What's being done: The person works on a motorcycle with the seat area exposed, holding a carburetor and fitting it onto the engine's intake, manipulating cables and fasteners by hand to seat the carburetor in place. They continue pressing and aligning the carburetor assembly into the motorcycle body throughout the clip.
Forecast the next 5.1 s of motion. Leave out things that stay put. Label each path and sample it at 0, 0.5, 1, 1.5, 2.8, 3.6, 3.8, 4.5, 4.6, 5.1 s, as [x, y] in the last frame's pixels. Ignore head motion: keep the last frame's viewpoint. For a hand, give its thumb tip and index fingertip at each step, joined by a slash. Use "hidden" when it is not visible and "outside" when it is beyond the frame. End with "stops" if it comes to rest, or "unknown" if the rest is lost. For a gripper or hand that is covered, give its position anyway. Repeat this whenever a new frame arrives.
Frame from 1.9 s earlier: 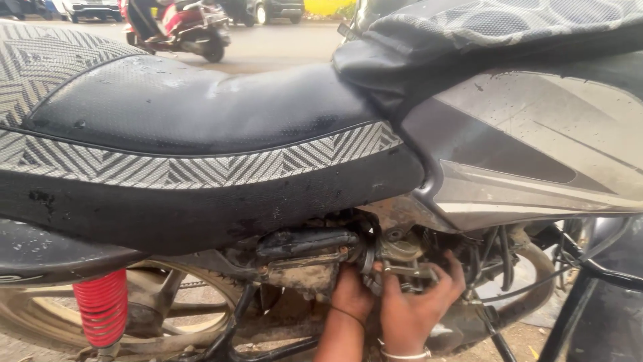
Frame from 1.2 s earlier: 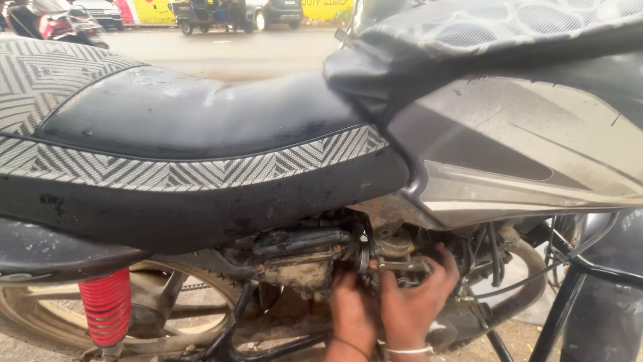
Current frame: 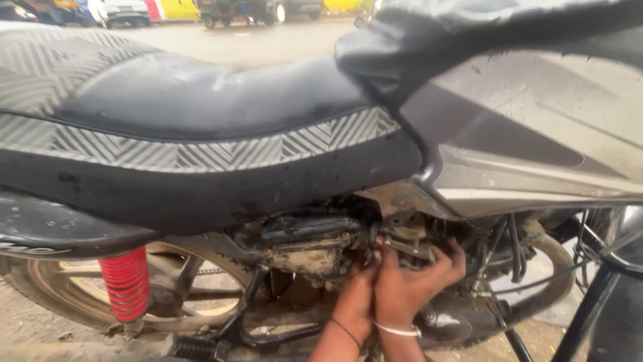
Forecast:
metal carburetor: [406, 245] [400, 240] [392, 233] [386, 246] [391, 248] [385, 246] [385, 248] [396, 257] [402, 269] [411, 263]
left hand: [380, 251]/[388, 244] [372, 250]/[379, 243] [373, 253]/[379, 247] [371, 255]/[371, 255] [382, 250]/[374, 239] [378, 247]/[376, 242] [376, 246]/[377, 243] [381, 252]/[370, 251] [382, 259]/[365, 272] [389, 248]/[374, 261]
right hand: [387, 242]/[429, 246] [379, 241]/[421, 239] [372, 240]/[416, 231] [483, 256]/[494, 257] [460, 247]/[471, 258] [471, 238]/[462, 250] [476, 244]/[477, 256] [446, 269]/[458, 249] [452, 259]/[470, 239] [462, 265]/[452, 254]

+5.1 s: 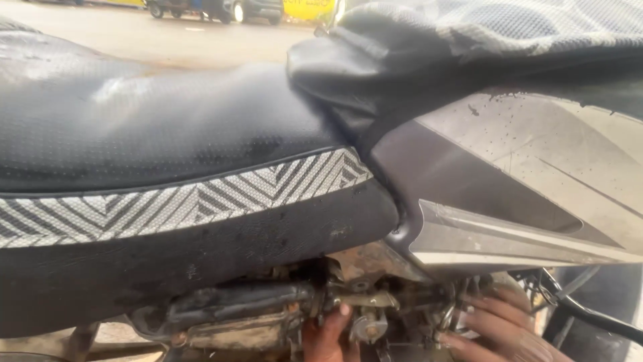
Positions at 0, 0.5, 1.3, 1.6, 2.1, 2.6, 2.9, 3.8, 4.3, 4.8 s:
metal carburetor: [363, 310] [362, 311] [348, 306] [339, 299] [351, 313] [352, 301] [343, 287] [328, 288] [336, 291] [339, 289]
left hand: [339, 294]/[321, 302] [335, 295]/[309, 318] [324, 307]/[313, 309] [324, 303]/[332, 309] [335, 313]/[345, 301] [334, 304]/[338, 304] [327, 294]/[336, 290] [321, 290]/[323, 285] [343, 326]/[340, 306] [352, 316]/[339, 326]
right hand: [424, 331]/[414, 322] [432, 339]/[423, 324] [431, 304]/[448, 285] [435, 289]/[435, 280] [419, 302]/[411, 291] [423, 304]/[423, 280] [387, 269]/[399, 266] [396, 280]/[397, 264] [402, 293]/[412, 270] [402, 288]/[408, 262]

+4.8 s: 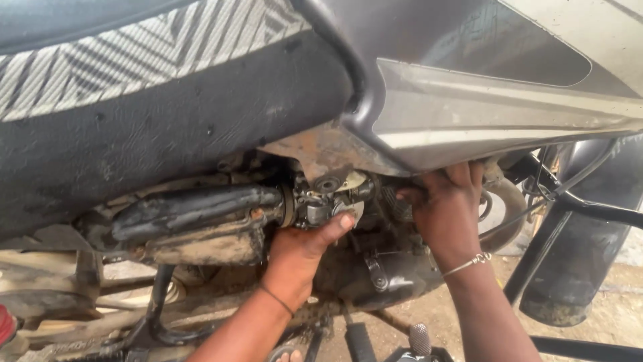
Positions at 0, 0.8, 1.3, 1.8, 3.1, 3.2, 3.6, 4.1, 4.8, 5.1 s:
left hand: [347, 223]/[338, 238] [345, 221]/[336, 236] [355, 227]/[342, 231] [351, 215]/[341, 213] [344, 216]/[341, 206] [332, 210]/[333, 203] [326, 205]/[313, 223] [326, 206]/[311, 186] [329, 204]/[311, 243] [332, 210]/[327, 201]
right hand: [402, 194]/[408, 164] [382, 201]/[399, 160] [395, 191]/[383, 159] [397, 195]/[397, 186] [389, 203]/[385, 160] [392, 202]/[390, 164] [391, 210]/[401, 177] [362, 247]/[380, 226] [387, 232]/[417, 188] [397, 225]/[422, 188]

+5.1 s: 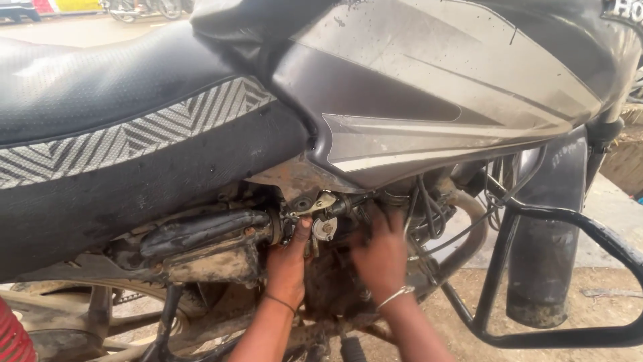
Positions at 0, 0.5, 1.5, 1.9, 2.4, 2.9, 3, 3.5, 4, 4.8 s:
metal carburetor: [315, 217] [310, 220] [309, 229] [308, 235] [305, 237] [307, 230] [307, 229] [309, 236] [313, 237] [309, 242]
left hand: [306, 222]/[305, 220] [326, 230]/[271, 242] [284, 241]/[287, 239] [268, 254]/[281, 234] [256, 258]/[274, 239] [263, 252]/[286, 235] [264, 250]/[286, 234] [267, 250]/[286, 237] [272, 258]/[287, 244] [318, 264]/[314, 249]
right hand: [359, 231]/[373, 199] [359, 197]/[368, 207] [349, 226]/[359, 211] [343, 240]/[354, 201] [330, 225]/[310, 214] [317, 230]/[301, 213] [320, 230]/[302, 214] [325, 233]/[304, 217] [338, 232]/[316, 216] [341, 206]/[338, 195]

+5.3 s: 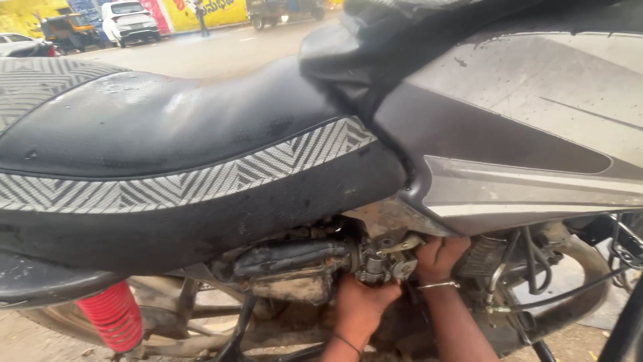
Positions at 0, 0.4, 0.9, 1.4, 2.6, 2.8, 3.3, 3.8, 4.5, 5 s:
metal carburetor: [387, 259] [385, 265] [391, 262] [389, 261] [407, 268] [405, 268] [408, 258] [396, 258] [391, 242] [397, 243]
left hand: [397, 285]/[391, 269] [396, 287]/[391, 270] [402, 287]/[391, 258] [399, 284]/[386, 257] [418, 285]/[404, 258] [414, 292]/[405, 257] [372, 255]/[376, 269] [352, 269]/[372, 251] [350, 257]/[361, 245] [353, 254]/[366, 242]
right hand: [435, 225]/[426, 216] [438, 236]/[430, 230] [438, 232]/[427, 225] [424, 247]/[420, 231] [478, 266]/[441, 238] [468, 262]/[464, 245] [460, 244]/[454, 229] [439, 239]/[430, 214] [434, 228]/[429, 211] [438, 230]/[435, 214]

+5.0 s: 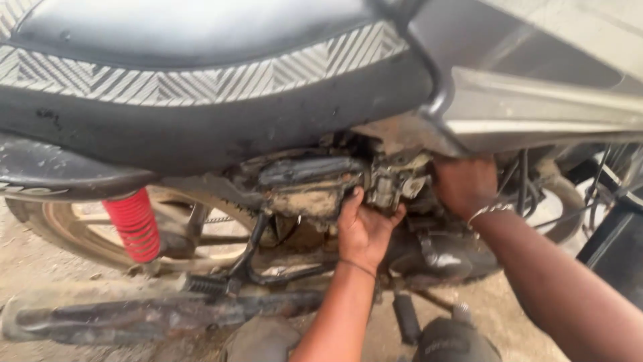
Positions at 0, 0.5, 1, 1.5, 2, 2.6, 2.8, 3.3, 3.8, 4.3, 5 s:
metal carburetor: [396, 183] [394, 183] [387, 186] [385, 186] [384, 184] [382, 182] [376, 183] [388, 187] [391, 194] [389, 202] [396, 191]
left hand: [357, 189]/[368, 181] [359, 186]/[369, 179] [339, 206]/[337, 173] [329, 195]/[337, 163] [333, 180]/[336, 169] [342, 187]/[349, 167] [365, 238]/[351, 208] [357, 197]/[358, 184] [347, 201]/[363, 192] [348, 204]/[366, 190] [352, 197]/[370, 180]
right hand: [433, 173]/[432, 158] [425, 193]/[430, 163] [434, 153]/[412, 145] [428, 144]/[414, 133] [428, 144]/[416, 133] [430, 150]/[413, 134] [423, 151]/[404, 137] [436, 153]/[406, 138] [441, 160]/[410, 146] [444, 170]/[408, 153] [437, 157]/[413, 151]

